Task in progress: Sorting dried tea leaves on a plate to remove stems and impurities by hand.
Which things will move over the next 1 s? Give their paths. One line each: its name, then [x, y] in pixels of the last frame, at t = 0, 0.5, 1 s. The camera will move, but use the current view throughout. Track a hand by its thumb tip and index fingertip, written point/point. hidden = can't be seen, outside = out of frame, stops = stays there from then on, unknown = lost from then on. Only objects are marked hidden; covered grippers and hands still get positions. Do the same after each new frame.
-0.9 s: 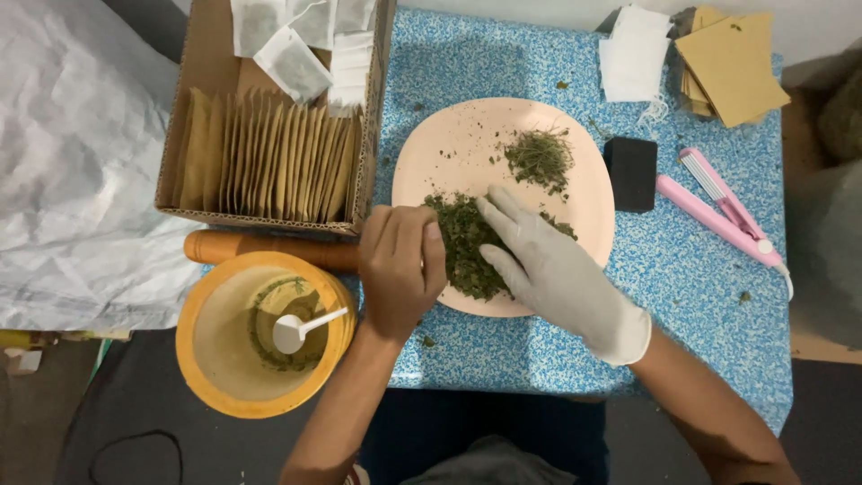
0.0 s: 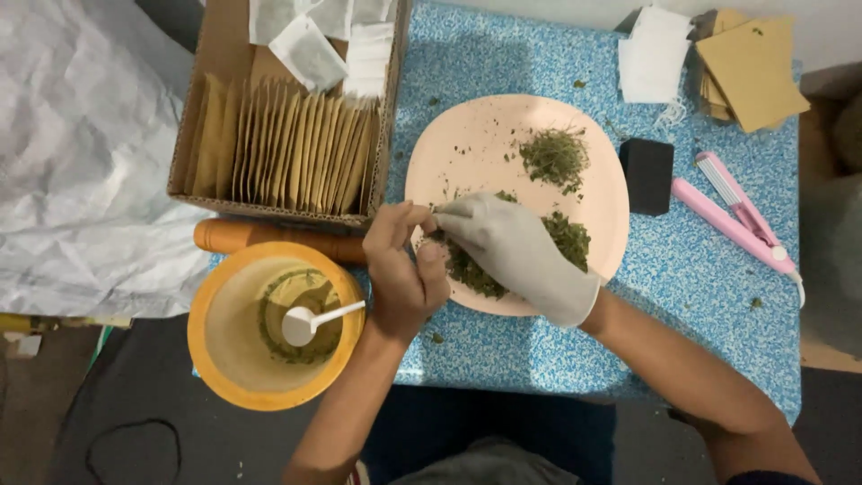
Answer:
pile of dried green tea leaves: [493, 256] [500, 252] [516, 255]
left hand: [428, 241]/[416, 204] [439, 243]/[423, 203] [477, 220]/[489, 210]
right hand: [444, 230]/[429, 217] [497, 212]/[482, 196] [514, 214]/[493, 189]

